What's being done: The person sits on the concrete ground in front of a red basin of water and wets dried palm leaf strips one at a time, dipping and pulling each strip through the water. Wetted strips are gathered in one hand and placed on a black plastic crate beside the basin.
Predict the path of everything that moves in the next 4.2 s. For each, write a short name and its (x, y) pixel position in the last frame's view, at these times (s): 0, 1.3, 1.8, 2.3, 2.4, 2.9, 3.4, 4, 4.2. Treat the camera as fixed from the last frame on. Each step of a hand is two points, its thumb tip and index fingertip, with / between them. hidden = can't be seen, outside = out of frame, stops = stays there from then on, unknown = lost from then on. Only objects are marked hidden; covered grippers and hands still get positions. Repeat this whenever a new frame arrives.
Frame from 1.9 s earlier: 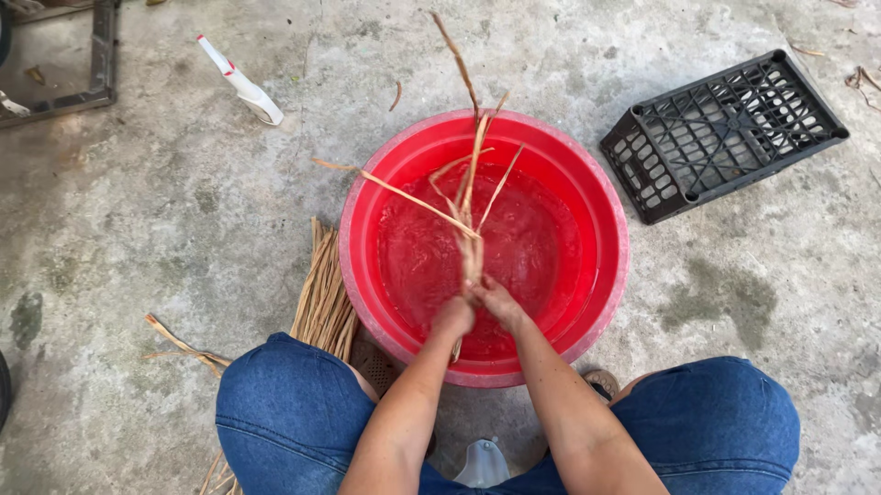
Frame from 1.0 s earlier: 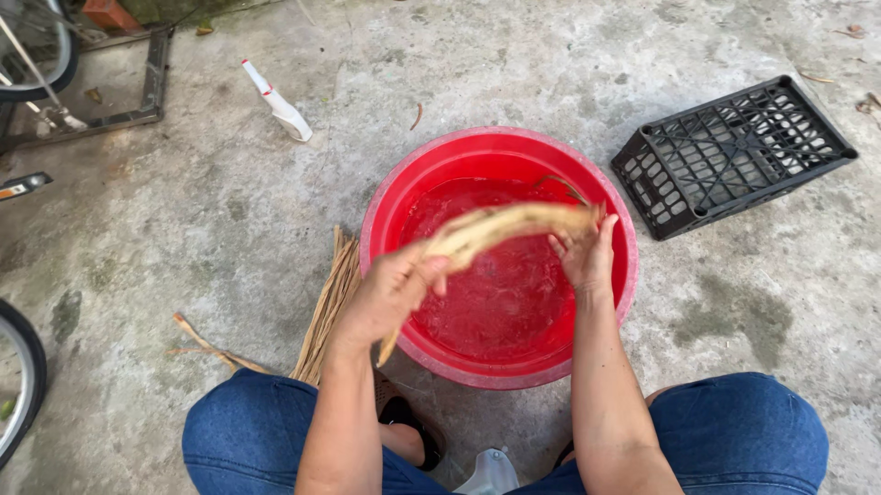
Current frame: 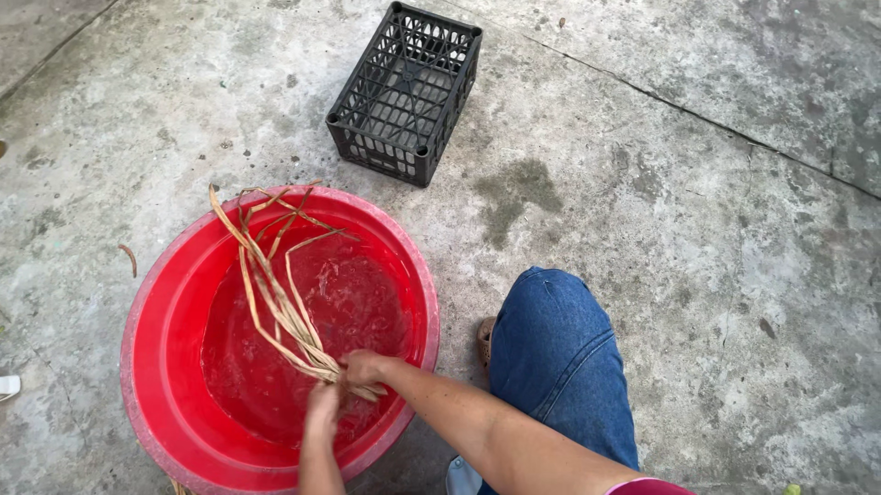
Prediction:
bunch of dried palm leaf strips: (286, 309) (276, 306) (318, 331) (316, 367) (311, 369) (318, 382) (315, 360) (288, 359) (307, 371)
left hand: (347, 367)/(357, 368) (295, 409)/(295, 405) (333, 451)/(350, 455) (312, 484)/(322, 471) (319, 457)/(333, 447) outside (339, 422)/(352, 425) outside (306, 451)/(324, 443)
right hand: (335, 380)/(333, 369) (277, 377)/(316, 379) (331, 338)/(327, 348) (341, 285)/(324, 306) (303, 368)/(312, 380) (385, 226)/(381, 236) (309, 396)/(316, 410) (410, 212)/(390, 229) (335, 318)/(331, 341)

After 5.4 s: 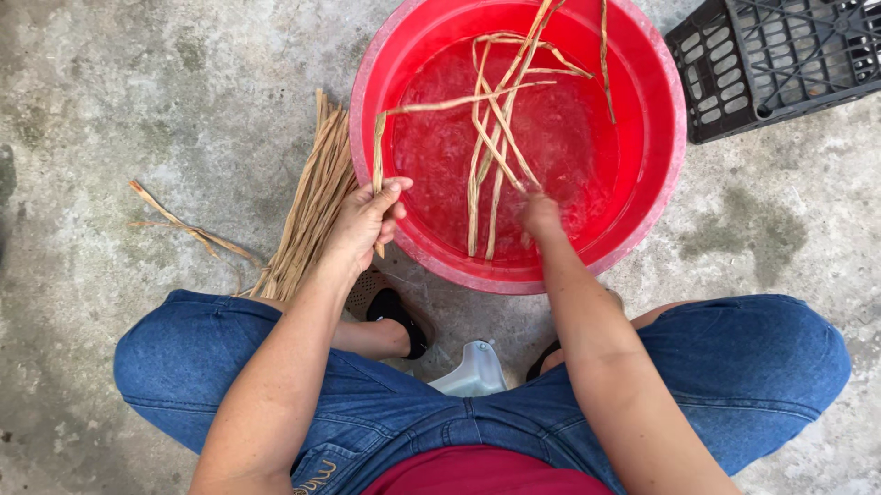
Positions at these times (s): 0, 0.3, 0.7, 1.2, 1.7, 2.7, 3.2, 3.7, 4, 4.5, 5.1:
bunch of dried palm leaf strips: (380, 144) (417, 141) (455, 136) (465, 167) (434, 168) (446, 168) (372, 165) (306, 109) (394, 150) (432, 129) (465, 169)
left hand: (397, 186)/(409, 185) (429, 194)/(438, 184) (435, 185)/(426, 189) (414, 219)/(433, 209) (377, 203)/(381, 219) (385, 219)/(394, 223) (279, 192)/(291, 197) (314, 145)/(319, 131) (413, 191)/(420, 189) (441, 170)/(444, 159) (456, 207)/(453, 226)
right hand: (509, 216)/(525, 214) (482, 182)/(482, 189) (439, 176)/(433, 179) (547, 129)/(533, 137) (511, 135)/(499, 143) (494, 138)/(474, 143) (600, 130)/(588, 132) (506, 199)/(514, 202) (516, 193)/(525, 198) (453, 154)/(450, 153) (595, 108)/(582, 111)

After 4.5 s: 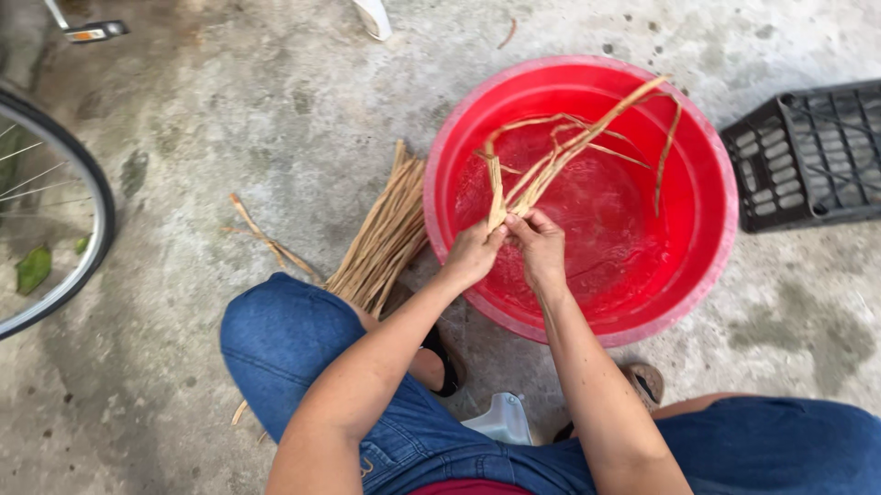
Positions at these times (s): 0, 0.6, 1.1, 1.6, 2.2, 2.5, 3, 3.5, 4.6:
bunch of dried palm leaf strips: (501, 193) (526, 231) (508, 216) (472, 217) (493, 222) (406, 191) (410, 173) (446, 198) (437, 210)
left hand: (504, 229)/(507, 219) (518, 262)/(511, 279) (498, 243)/(497, 256) (460, 237)/(457, 257) (474, 246)/(477, 263) (386, 213)/(392, 232) (418, 210)/(429, 199) (455, 233)/(461, 231) (440, 258)/(443, 274)
right hand: (517, 217)/(514, 215) (656, 194)/(643, 195) (553, 206)/(538, 217) (639, 207)/(619, 207) (531, 200)/(510, 217) (635, 211)/(623, 217) (525, 234)/(531, 221) (538, 273)/(558, 266) (644, 222)/(637, 223)

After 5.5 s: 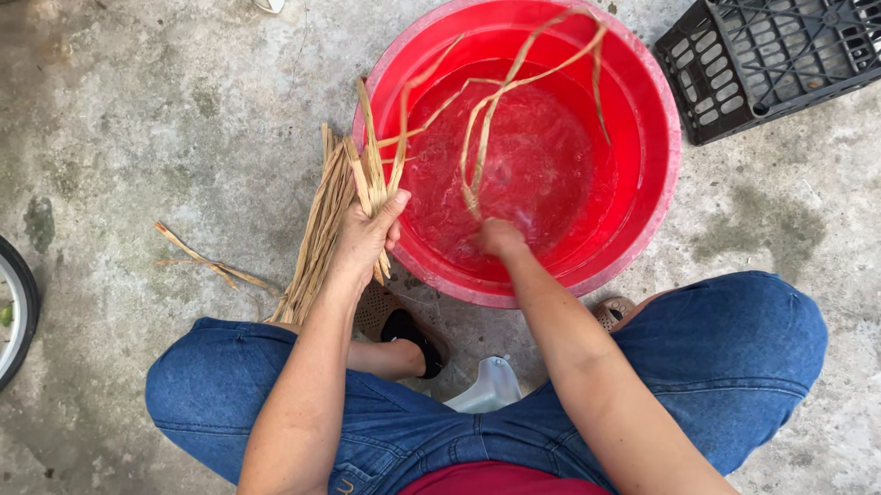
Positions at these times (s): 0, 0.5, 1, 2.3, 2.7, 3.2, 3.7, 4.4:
bunch of dried palm leaf strips: (374, 172) (386, 174) (391, 177) (434, 179) (358, 192) (426, 188) (345, 199) (406, 206)
left hand: (403, 197)/(408, 208) (411, 203)/(419, 206) (414, 208)/(421, 203) (446, 215)/(441, 221) (378, 235)/(368, 248) (431, 224)/(439, 235) (349, 234)/(357, 246) (405, 240)/(414, 249)
right hand: (465, 242)/(478, 230) (478, 219)/(488, 218) (442, 220)/(447, 211) (488, 160)/(484, 165) (620, 145)/(609, 145) (453, 175)/(442, 190) (597, 155)/(580, 160) (478, 168)/(464, 186)

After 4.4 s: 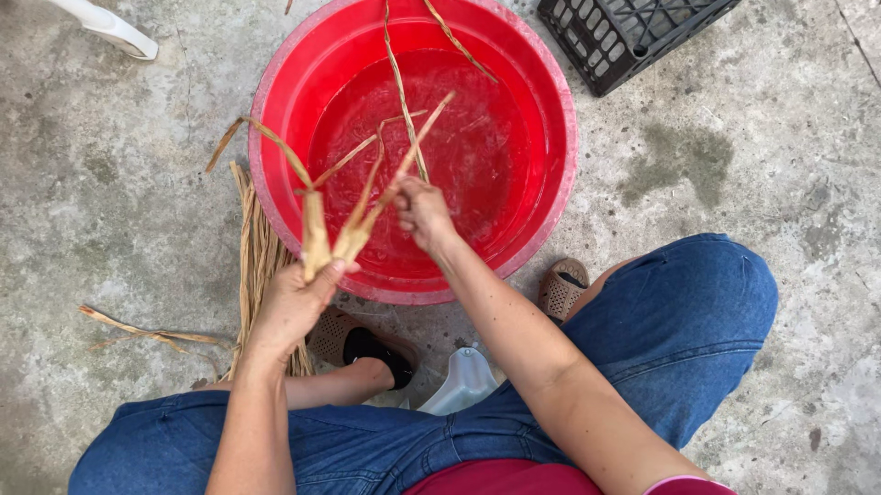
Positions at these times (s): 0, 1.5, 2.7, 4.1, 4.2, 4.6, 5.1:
bunch of dried palm leaf strips: (328, 227) (298, 214) (221, 230) (365, 233) (364, 239) (201, 143) (366, 180)
left hand: (335, 261)/(349, 267) (341, 231)/(346, 219) (249, 266)/(261, 264) (380, 268)/(388, 279) (375, 275)/(385, 286) (250, 160)/(271, 159) (411, 188)/(416, 199)
right hand: (394, 171)/(386, 192) (395, 210)/(393, 208) (524, 121)/(498, 124) (387, 188)/(376, 197) (442, 168)/(430, 175) (467, 143)/(442, 153) (406, 221)/(405, 228)

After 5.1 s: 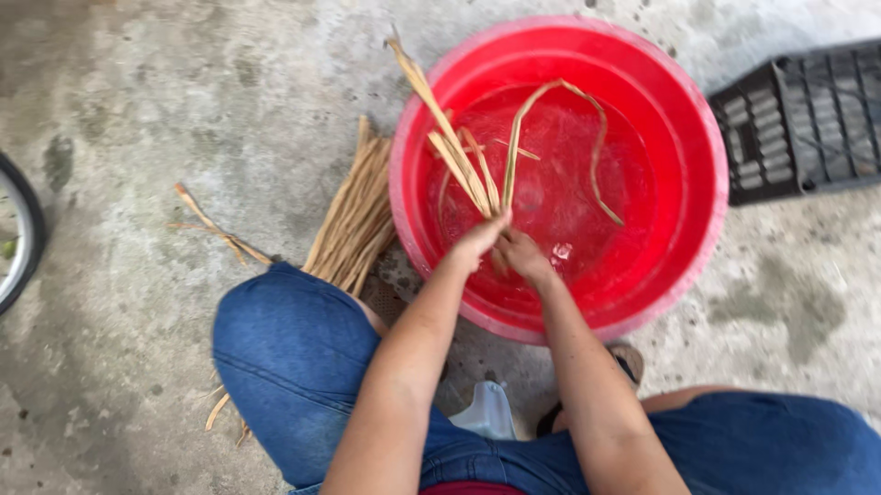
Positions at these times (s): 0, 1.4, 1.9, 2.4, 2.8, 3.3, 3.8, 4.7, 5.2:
bunch of dried palm leaf strips: (475, 179) (608, 236) (583, 66) (508, 132) (496, 139) (490, 131) (522, 105) (762, 75) outside
black plastic crate: (801, 124) (801, 124) (801, 124) outside (856, 134) (828, 173) (796, 318) (815, 337) (815, 337)
left hand: (516, 204)/(509, 215) (498, 123)/(510, 136) (549, 5)/(562, 49) (524, 94)/(524, 99) (515, 105)/(514, 107) (507, 95)/(508, 95) (543, 78)/(544, 69) (681, 103)/(684, 91) (609, 58)/(611, 61)
right hand: (493, 231)/(488, 237) (726, 318)/(717, 316) (674, 178)/(664, 183) (734, 148)/(758, 133) (721, 207)/(759, 196) (734, 232)/(761, 235) (657, 288)/(680, 299) (738, 149)/(713, 139) (833, 348)/(832, 338)

